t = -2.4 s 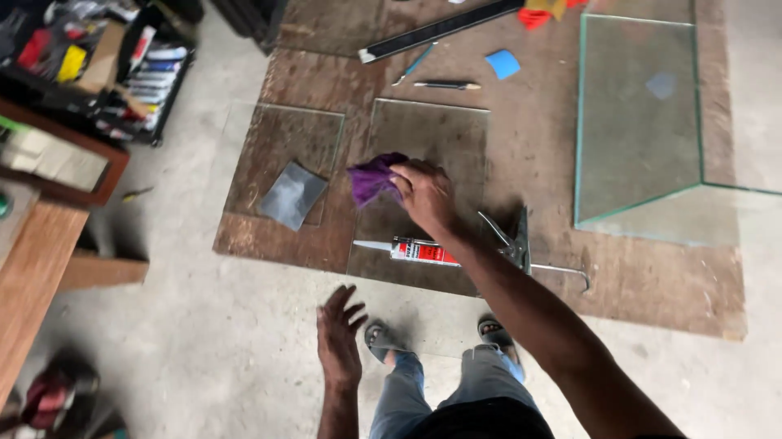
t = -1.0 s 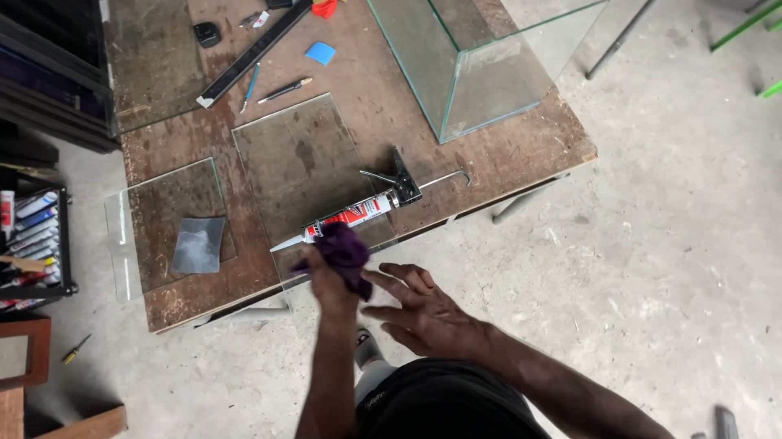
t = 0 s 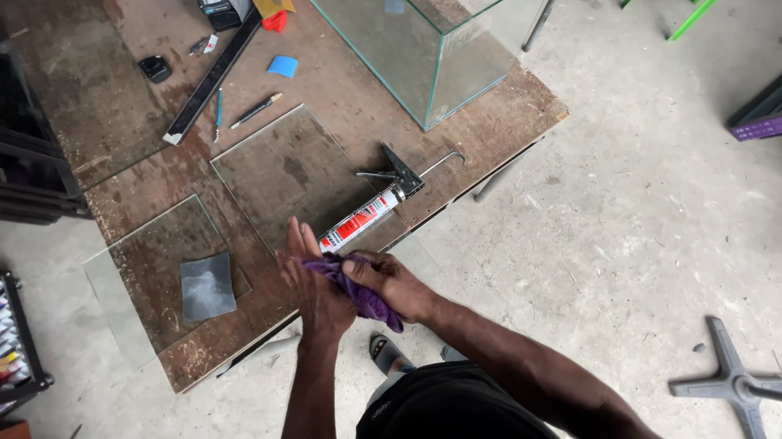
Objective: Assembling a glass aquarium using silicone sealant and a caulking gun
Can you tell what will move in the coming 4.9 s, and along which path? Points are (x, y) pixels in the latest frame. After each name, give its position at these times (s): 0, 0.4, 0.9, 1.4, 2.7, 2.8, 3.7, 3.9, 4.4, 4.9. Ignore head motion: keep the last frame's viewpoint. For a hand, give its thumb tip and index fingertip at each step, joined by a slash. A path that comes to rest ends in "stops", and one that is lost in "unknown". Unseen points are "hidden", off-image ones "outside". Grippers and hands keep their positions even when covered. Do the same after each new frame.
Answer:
purple cloth: (359, 290) (373, 309) (311, 279) (299, 284) (485, 98) stops
left hand: (368, 269)/(298, 225) (368, 297)/(311, 218) (304, 267)/(306, 259) (294, 283)/(318, 269) (393, 126)/(399, 133) (396, 127)/(398, 134) (404, 112)/(405, 126) (407, 109)/(406, 126) (392, 94)/(390, 104) (353, 57)/(353, 67)
right hand: (335, 258)/(338, 280) (343, 274)/(360, 307) (317, 307)/(322, 280) (288, 331)/(281, 279) (490, 117)/(508, 96) (495, 114)/(507, 93) (525, 41)/(529, 28) (525, 26)/(527, 13) (536, 89)/(533, 70) (536, 139)/(535, 126)

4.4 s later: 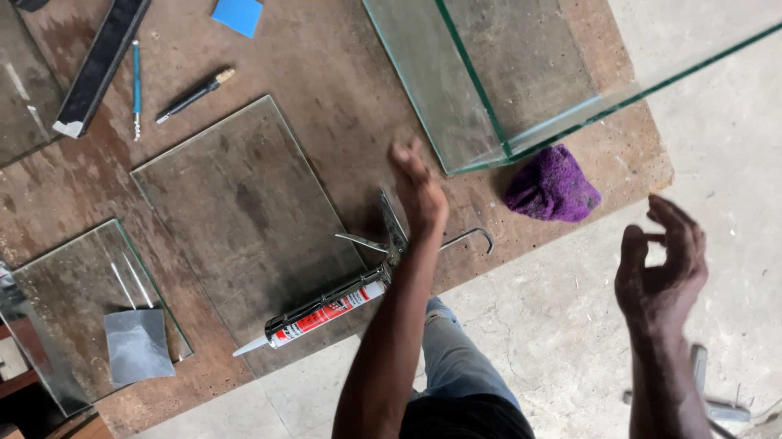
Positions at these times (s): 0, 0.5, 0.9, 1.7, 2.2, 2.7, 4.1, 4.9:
purple cloth: (552, 188) (552, 188) (552, 188) (552, 188) (602, 200) (599, 201) (624, 188) (604, 183)
left hand: (404, 149)/(403, 137) (352, 47)/(358, 37) (373, 94)/(379, 89) (438, 182)/(430, 175) (573, 198)/(570, 168) (523, 192)/(517, 155) outside outside
right hand: (641, 230)/(653, 204) (604, 268)/(611, 247) (593, 259)/(601, 238) (562, 206)/(572, 184) (572, 210)/(601, 198) (568, 209)/(603, 195) (571, 211)/(600, 206) (572, 191)/(597, 188)

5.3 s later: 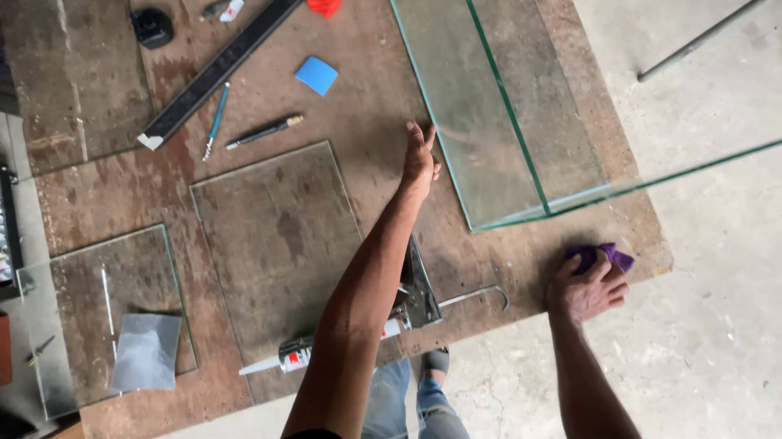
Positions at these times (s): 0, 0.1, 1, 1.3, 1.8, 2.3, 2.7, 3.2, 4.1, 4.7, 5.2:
purple cloth: (599, 257) (597, 260) (593, 252) (595, 253) (590, 362) (574, 395) (621, 362) (668, 311) outside outside outside
left hand: (408, 125)/(418, 125) (412, 143)/(421, 142) (441, 216)/(443, 212) (460, 233)/(462, 230) (614, 410)/(600, 372) outside/(576, 433) outside/(625, 390) outside outside outside outside
right hand: (573, 259)/(598, 255) (575, 259)/(598, 257) (572, 252)/(593, 250) (573, 253)/(595, 252) (595, 370)/(595, 362) (573, 405)/(574, 390) (647, 356)/(629, 339) (682, 290)/(670, 302) outside outside outside

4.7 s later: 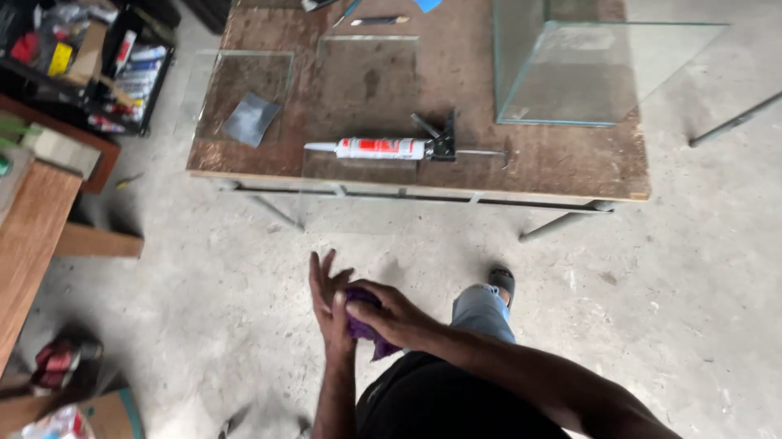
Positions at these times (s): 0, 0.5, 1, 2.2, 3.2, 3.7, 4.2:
purple cloth: (369, 320) (299, 299) (315, 194) (316, 94) stops
grey sandpaper sheet: (249, 119) (249, 119) (249, 119) (249, 119) (297, 131) (277, 121) (282, 120)
small clear glass pane: (235, 95) (235, 95) (235, 95) (233, 95) (201, 62) (229, 73) (276, 90)
left hand: (334, 294)/(312, 253) (297, 286)/(294, 258) (266, 200)/(285, 204) (188, 114)/(208, 129) (159, 93)/(172, 94) unknown
right hand: (349, 310)/(332, 296) (288, 299)/(276, 285) (305, 166)/(302, 166) (241, 99)/(255, 82) (313, 121)/(318, 122) (295, 114)/(303, 130) (378, 129)/(376, 119)

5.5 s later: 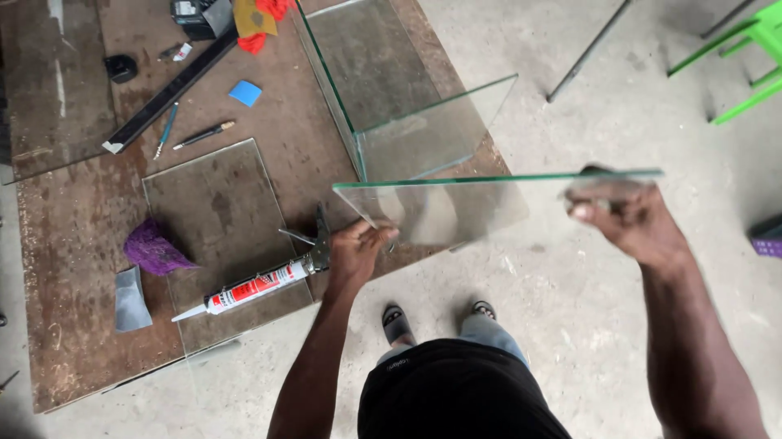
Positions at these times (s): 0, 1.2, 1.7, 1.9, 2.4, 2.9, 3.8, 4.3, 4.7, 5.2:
small clear glass pane: (470, 216) outside outside outside outside outside outside outside stops
left hand: (392, 228)/(392, 224) (695, 63)/(659, 46) (622, 3)/(608, 19) outside outside outside outside outside stops
right hand: (575, 216)/(569, 200) outside outside outside outside outside outside outside stops

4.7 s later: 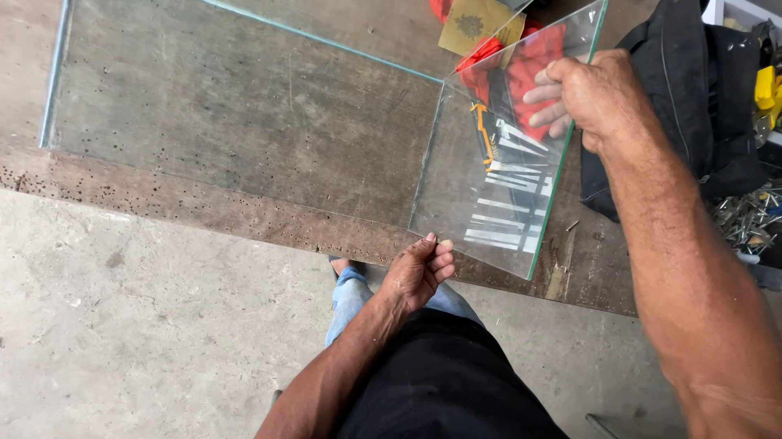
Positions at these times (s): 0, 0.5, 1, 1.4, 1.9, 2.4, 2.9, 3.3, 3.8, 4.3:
small clear glass pane: (502, 152) (499, 150) (489, 146) (490, 151) (486, 151) (484, 144) (512, 129) (511, 126) (511, 124) (516, 119)
left hand: (433, 236)/(438, 241) (432, 237)/(437, 242) (430, 235)/(436, 241) (441, 241)/(447, 242) (423, 250)/(419, 242) (471, 232)/(452, 200) (478, 216)/(472, 197) (472, 215)/(475, 194) (472, 216)/(472, 199) (478, 215)/(481, 197)
right hand: (550, 72)/(539, 90) (546, 72)/(535, 91) (537, 64)/(526, 87) (553, 54)/(536, 74) (544, 31)/(528, 65) (524, 48)/(512, 72) (544, 53)/(558, 89) (576, 51)/(560, 92) (576, 4)/outside (561, 11)/outside

